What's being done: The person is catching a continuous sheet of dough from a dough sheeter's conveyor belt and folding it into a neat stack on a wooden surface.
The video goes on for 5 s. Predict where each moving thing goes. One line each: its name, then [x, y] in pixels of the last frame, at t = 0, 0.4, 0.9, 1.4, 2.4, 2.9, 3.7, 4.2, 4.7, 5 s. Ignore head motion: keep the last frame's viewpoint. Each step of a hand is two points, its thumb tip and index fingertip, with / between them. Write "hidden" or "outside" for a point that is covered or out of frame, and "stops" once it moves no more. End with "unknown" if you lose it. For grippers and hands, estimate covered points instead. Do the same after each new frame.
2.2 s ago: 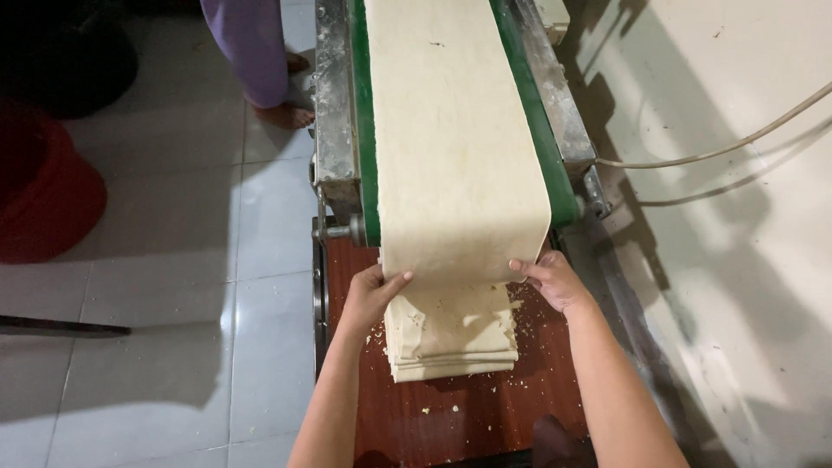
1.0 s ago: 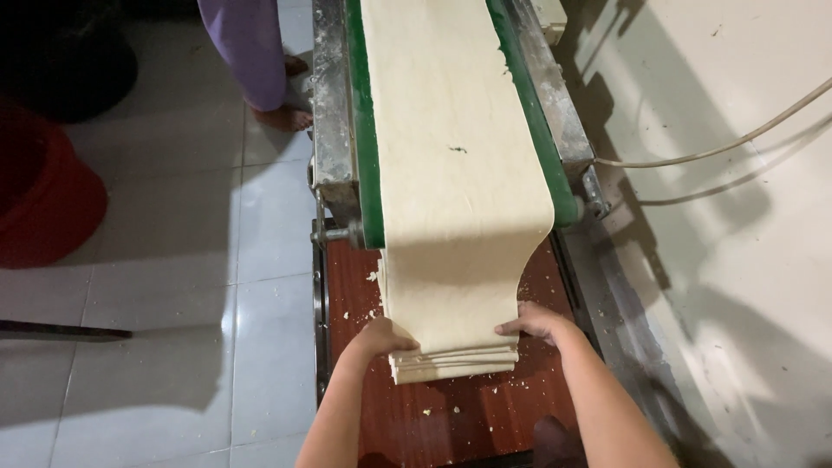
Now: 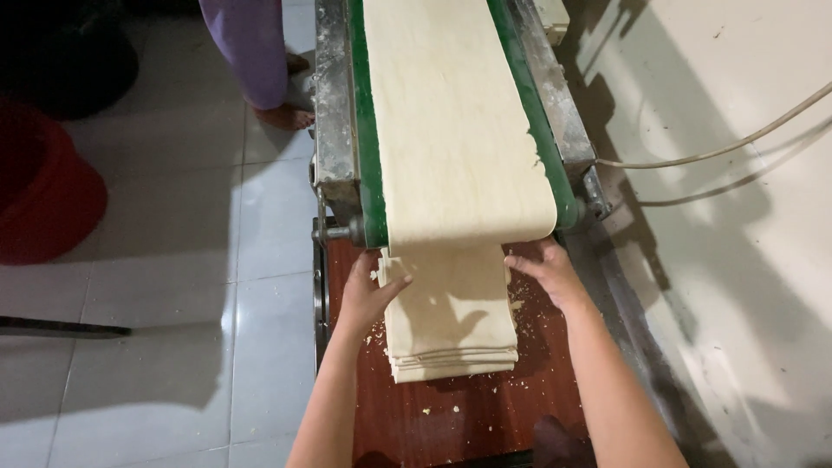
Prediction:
left hand: [414, 277]/[381, 244] [425, 274]/[414, 272] [422, 289]/[416, 292] [411, 329]/[398, 329] [414, 275]/[372, 243] [422, 269]/[411, 271] [417, 301]/[409, 303] [413, 339]/[398, 338] [421, 352]/[391, 339] [407, 323]/[389, 319]
right hand: [500, 260]/[519, 234] [510, 249]/[521, 245] [500, 273]/[506, 272] [497, 314]/[500, 306] [499, 257]/[519, 233] [510, 250]/[517, 241] [497, 294]/[504, 290] [498, 331]/[507, 321] [492, 339]/[498, 326] [497, 313]/[519, 303]

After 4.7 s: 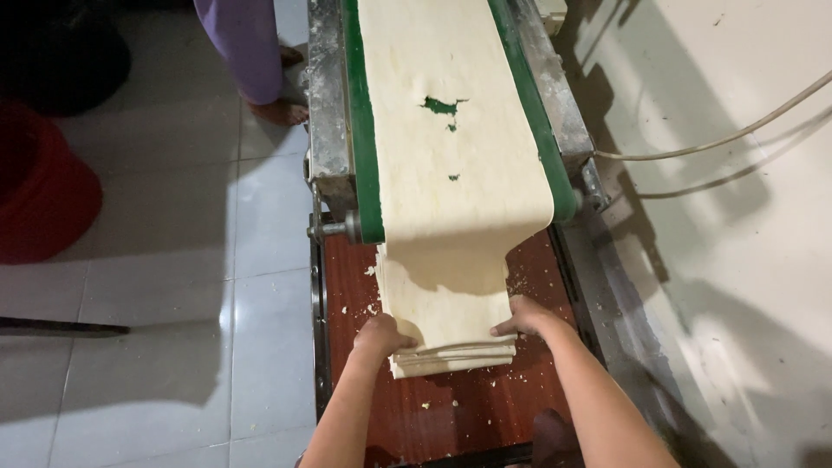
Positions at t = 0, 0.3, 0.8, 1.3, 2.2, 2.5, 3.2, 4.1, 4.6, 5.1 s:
left hand: [419, 348]/[389, 335] [405, 318]/[387, 315] [417, 266]/[399, 263] [419, 278]/[412, 286] [418, 349]/[401, 344] [418, 356]/[398, 353] [416, 268]/[389, 249] [413, 291]/[407, 297] [416, 338]/[405, 338] [415, 349]/[398, 347]
right hand: [491, 333]/[497, 321] [495, 308]/[518, 298] [508, 248]/[513, 241] [506, 279]/[507, 273] [500, 334]/[506, 326] [491, 332]/[502, 327] [509, 240]/[515, 236] [503, 280]/[504, 273] [507, 321]/[511, 310] [496, 334]/[511, 329]

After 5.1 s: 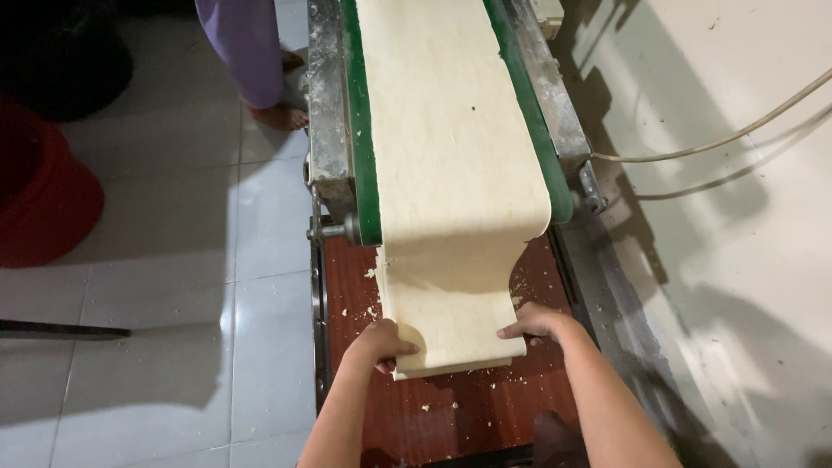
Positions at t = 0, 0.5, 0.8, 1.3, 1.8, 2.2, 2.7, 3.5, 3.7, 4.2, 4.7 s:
long pale dough sheet: [458, 198] [458, 195] [459, 194] [459, 195] [459, 196] [457, 195] [458, 194] [452, 174] [453, 184] stops
left hand: [413, 351]/[397, 349] [397, 317]/[383, 314] [410, 283]/[379, 254] [414, 279]/[410, 286] [416, 298]/[408, 307] [412, 300]/[405, 309] [412, 348]/[394, 353] [409, 281]/[378, 246] [411, 266]/[383, 247] [407, 274]/[402, 277] [411, 325]/[397, 325]
right hand: [494, 336]/[509, 330] [506, 311]/[524, 310] [495, 262]/[520, 231] [504, 271]/[505, 258] [506, 304]/[505, 292] [504, 287]/[504, 282] [500, 330]/[514, 326] [501, 255]/[524, 236] [504, 241]/[519, 238] [507, 256]/[513, 256] [501, 307]/[501, 294]

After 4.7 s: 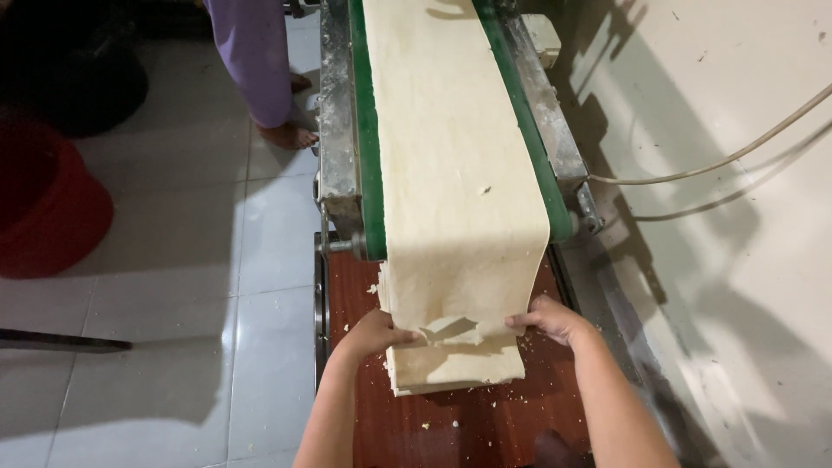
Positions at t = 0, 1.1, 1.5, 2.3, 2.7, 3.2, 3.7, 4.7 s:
left hand: [413, 339]/[400, 340] [402, 305]/[382, 282] [415, 285]/[397, 273] [411, 285]/[407, 294] [412, 311]/[406, 322] [414, 352]/[400, 355] [414, 368]/[391, 368] [412, 284]/[406, 283]
right hand: [502, 323]/[501, 311] [503, 292]/[536, 272] [506, 259]/[532, 266] [510, 272]/[513, 268] [509, 303]/[508, 293] [502, 347]/[503, 331] [500, 362]/[518, 358] [517, 263]/[532, 260]

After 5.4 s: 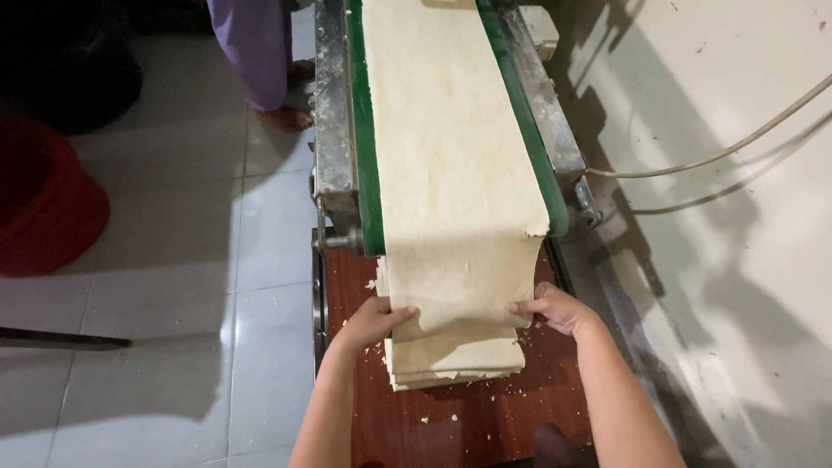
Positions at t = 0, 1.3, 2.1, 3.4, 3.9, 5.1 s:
left hand: [411, 314]/[404, 321] [402, 313]/[378, 294] [417, 291]/[406, 293] [421, 353]/[388, 348] [419, 291]/[387, 268] [412, 307]/[407, 314]
right hand: [512, 310]/[512, 303] [502, 290]/[533, 266] [514, 266]/[516, 266] [502, 337]/[523, 340] [510, 267]/[519, 251] [507, 283]/[505, 280]

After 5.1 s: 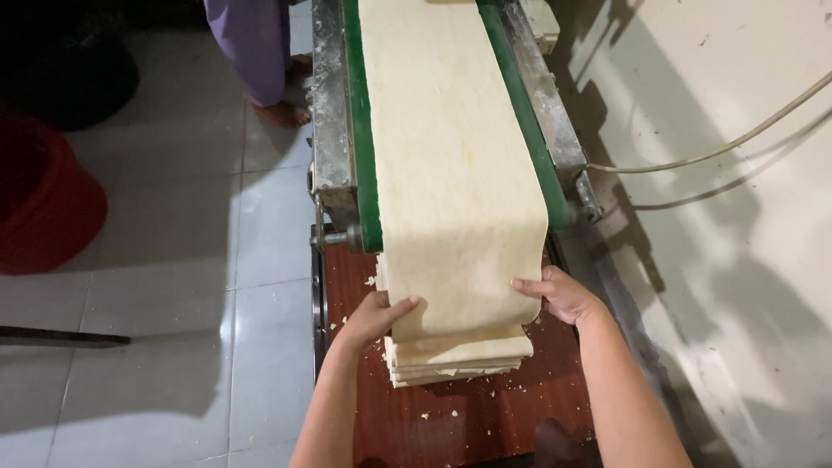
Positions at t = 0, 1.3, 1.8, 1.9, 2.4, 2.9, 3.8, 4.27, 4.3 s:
long pale dough sheet: [458, 200] [458, 199] [458, 200] [458, 201] [459, 203] [458, 208] [459, 216] stops
left hand: [410, 304]/[405, 312] [406, 293]/[376, 269] [409, 284]/[403, 289] [408, 282]/[404, 289] [408, 316]/[400, 324] [413, 350]/[395, 354] [415, 281]/[386, 260] [407, 280]/[400, 279] [406, 280]/[399, 282]
right hand: [505, 280]/[504, 277] [496, 270]/[509, 255] [514, 245]/[523, 245] [514, 247]/[523, 247] [505, 291]/[505, 287] [506, 330]/[520, 330] [508, 251]/[525, 251] [512, 257]/[525, 259] [513, 262]/[525, 264]

